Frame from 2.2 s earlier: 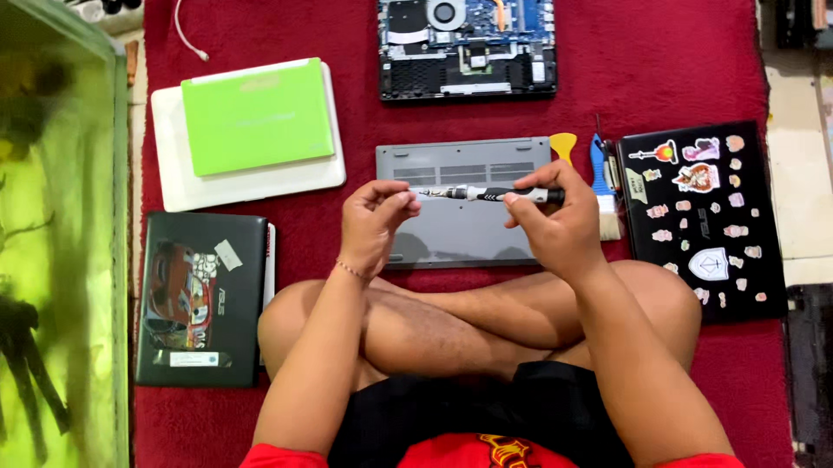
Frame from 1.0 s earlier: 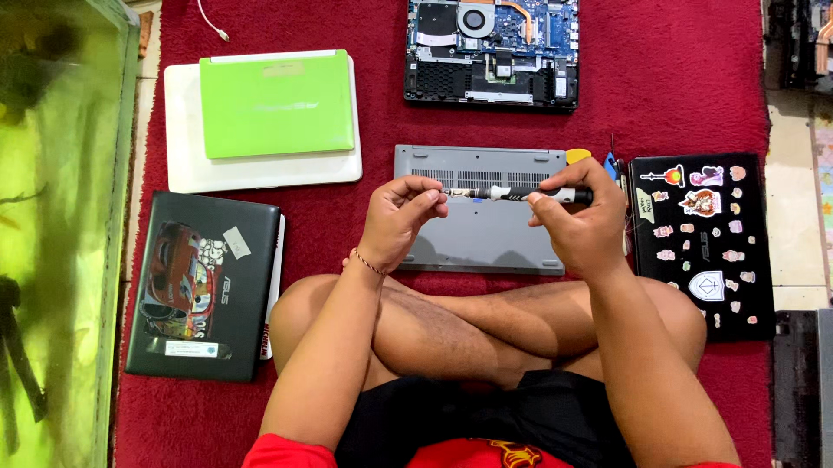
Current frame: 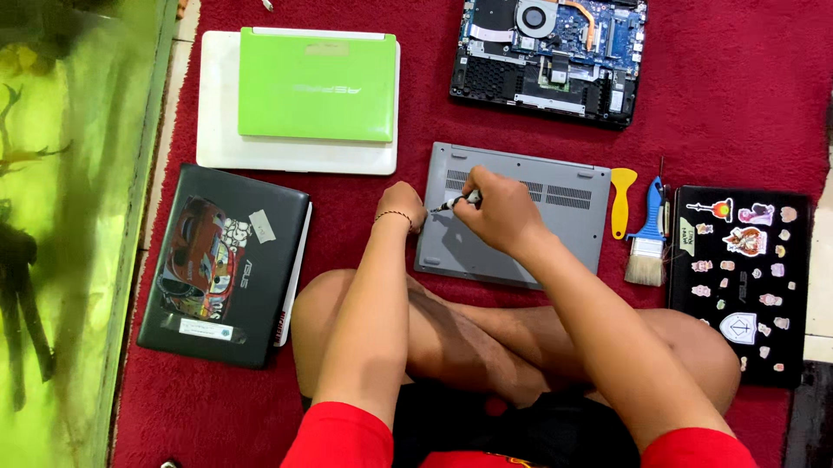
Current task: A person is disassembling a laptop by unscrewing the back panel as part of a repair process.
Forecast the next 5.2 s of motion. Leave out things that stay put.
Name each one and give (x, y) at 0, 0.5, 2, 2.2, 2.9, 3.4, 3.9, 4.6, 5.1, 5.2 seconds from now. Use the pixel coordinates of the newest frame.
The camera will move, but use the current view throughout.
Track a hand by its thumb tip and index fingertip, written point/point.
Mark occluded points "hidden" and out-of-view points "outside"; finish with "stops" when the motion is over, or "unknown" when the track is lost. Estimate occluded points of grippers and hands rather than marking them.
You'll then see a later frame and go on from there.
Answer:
black and silver precision screwdriver: (457, 203) (453, 204) (433, 189) (432, 191) (432, 191) (434, 212) (431, 223) (784, 375) (806, 395) (812, 395)
left hand: (416, 209)/(418, 215) (424, 214)/(426, 217) (442, 200)/(442, 158) (450, 203)/(441, 150) (447, 202)/(443, 148) (432, 233)/(428, 211) (430, 236)/(430, 220) (661, 292)/(667, 285) (696, 283)/(693, 283) (695, 284)/(692, 283)
right hand: (464, 203)/(469, 193) (460, 200)/(465, 193) (447, 189)/(452, 182) (443, 193)/(446, 172) (446, 190)/(446, 170) (447, 197)/(441, 186) (440, 207)/(442, 198) (779, 372)/(787, 382) (805, 397)/(812, 406) (813, 395)/(820, 404)

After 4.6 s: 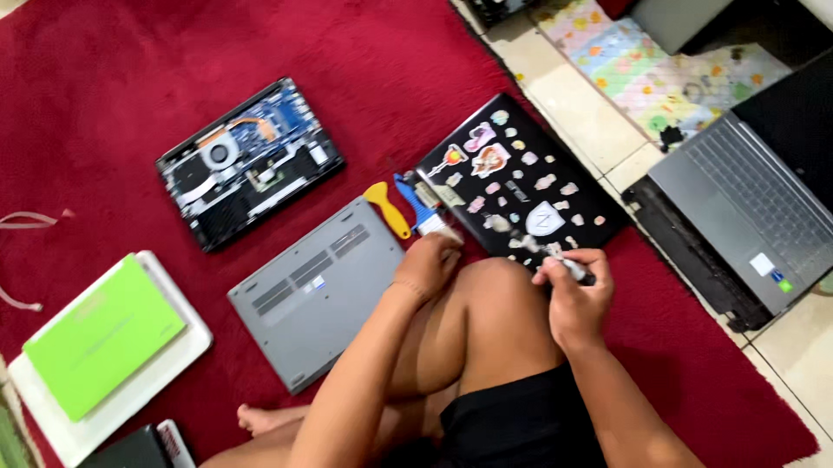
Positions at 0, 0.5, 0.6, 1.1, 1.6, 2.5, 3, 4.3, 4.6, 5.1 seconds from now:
black and silver precision screwdriver: (552, 256) (594, 247) (593, 246) (460, 250) (377, 325) (363, 343) (285, 398) (278, 400) (265, 409) hidden
left hand: (458, 255)/(461, 245) (499, 212)/(499, 213) (499, 214)/(498, 214) (362, 305)/(355, 302) (333, 364)/(323, 356) (313, 380)/(306, 370) (238, 390)/(240, 381) (260, 397)/(271, 383) (280, 417)/(261, 365) (281, 423)/(243, 363)
right hand: (546, 257)/(559, 258) (593, 251)/(605, 252) (592, 246)/(604, 247) (471, 248)/(487, 240) (380, 322)/(393, 307) (372, 338)/(381, 319) (290, 393)/(292, 380) (278, 403)/(279, 385) (256, 407)/(269, 385) (268, 389)/(272, 366)

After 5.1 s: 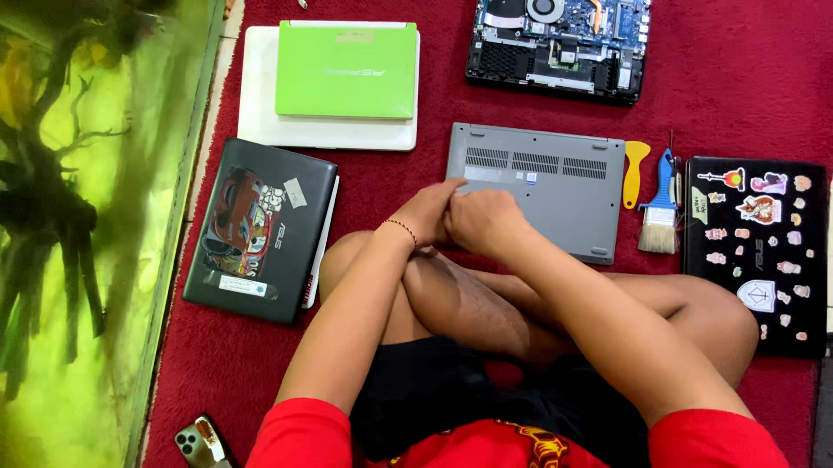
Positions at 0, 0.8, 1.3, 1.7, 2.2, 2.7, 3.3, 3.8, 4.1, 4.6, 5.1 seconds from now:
black and silver precision screwdriver: hidden hidden hidden hidden (480, 230) (828, 322) (804, 313) (611, 228) (583, 208) (588, 211) (588, 213)
left hand: (459, 248)/(466, 180) (455, 242)/(461, 209) (425, 244)/(445, 223) (428, 244)/(453, 231) (438, 222)/(446, 205) (463, 236)/(486, 215) (465, 239)/(487, 215) (521, 208)/(535, 178) (520, 194)/(526, 178) (521, 196)/(526, 193) (521, 197)/(527, 195)
right hand: (457, 216)/(465, 202) (456, 223)/(463, 210) (453, 226)/(460, 216) (452, 228)/(451, 223) (487, 234)/(486, 225) (823, 322)/outside (805, 310)/(820, 315) (631, 231)/(638, 231) (599, 209)/(605, 211) (603, 213)/(612, 215) (604, 215)/(612, 216)

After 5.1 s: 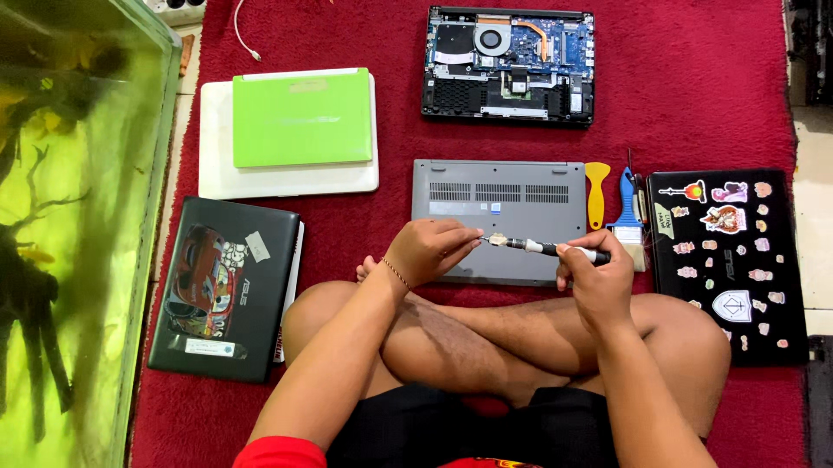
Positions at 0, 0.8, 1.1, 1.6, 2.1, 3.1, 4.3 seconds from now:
black and silver precision screwdriver: (544, 248) (520, 266) (494, 282) (481, 280) (468, 281) hidden hidden
left hand: (476, 238)/(482, 235) (470, 245)/(475, 224) (449, 272)/(461, 258) (438, 278)/(456, 272) (440, 279)/(457, 258) (468, 288)/(470, 205) (431, 274)/(451, 263)
right hand: (562, 247)/(570, 248) (530, 268)/(541, 260) (494, 283)/(502, 278) (481, 281)/(492, 277) (470, 285)/(484, 276) (471, 271)/(475, 254) (457, 272)/(476, 264)

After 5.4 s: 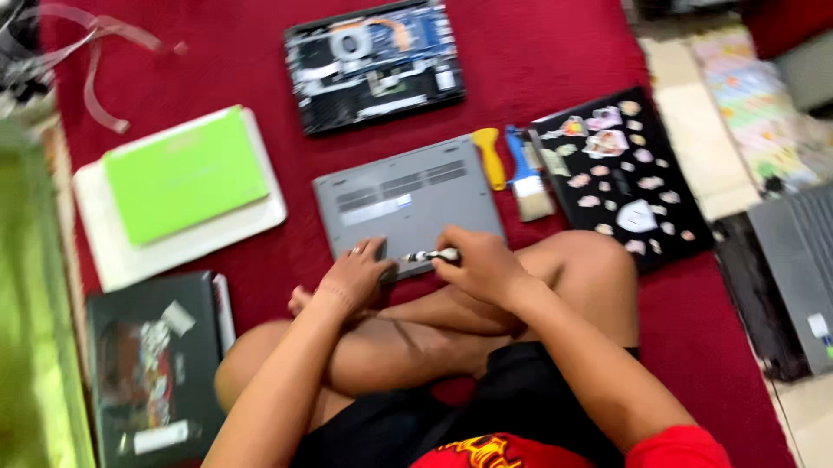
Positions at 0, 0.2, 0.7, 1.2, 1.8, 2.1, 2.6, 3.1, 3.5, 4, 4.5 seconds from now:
black and silver precision screwdriver: (429, 256) (588, 228) (652, 228) (654, 216) (482, 205) (448, 204) (449, 210) (455, 214) (465, 220) (507, 208) (521, 220)
left hand: (377, 287)/(391, 267) (408, 282)/(428, 258) (510, 244)/(530, 221) (524, 234)/(536, 213) (416, 213)/(409, 180) (377, 215)/(379, 195) (377, 220)/(378, 204) (381, 224)/(382, 208) (396, 237)/(395, 219) (436, 264)/(453, 234) (416, 258)/(432, 224)
right hand: (438, 263)/(442, 252) (574, 231)/(585, 223) (652, 230)/(664, 230) (650, 220)/(663, 220) (490, 204)/(498, 197) (460, 203)/(467, 198) (466, 210)/(472, 201) (469, 214)/(477, 205) (476, 217)/(484, 208) (525, 203)/(530, 206) (525, 218)/(533, 210)

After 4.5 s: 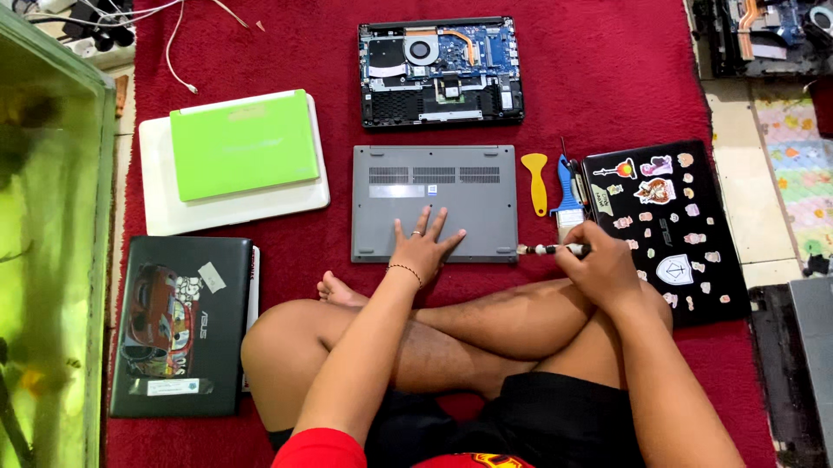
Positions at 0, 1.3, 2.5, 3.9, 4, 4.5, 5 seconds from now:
black and silver precision screwdriver: (553, 250) (527, 255) (533, 245) stops
right hand: (558, 248)/(567, 242) (525, 253)/(549, 253) (530, 237)/(550, 237) (525, 243)/(547, 235) (527, 247)/(545, 233) (528, 236)/(549, 237) (528, 250)/(537, 235)

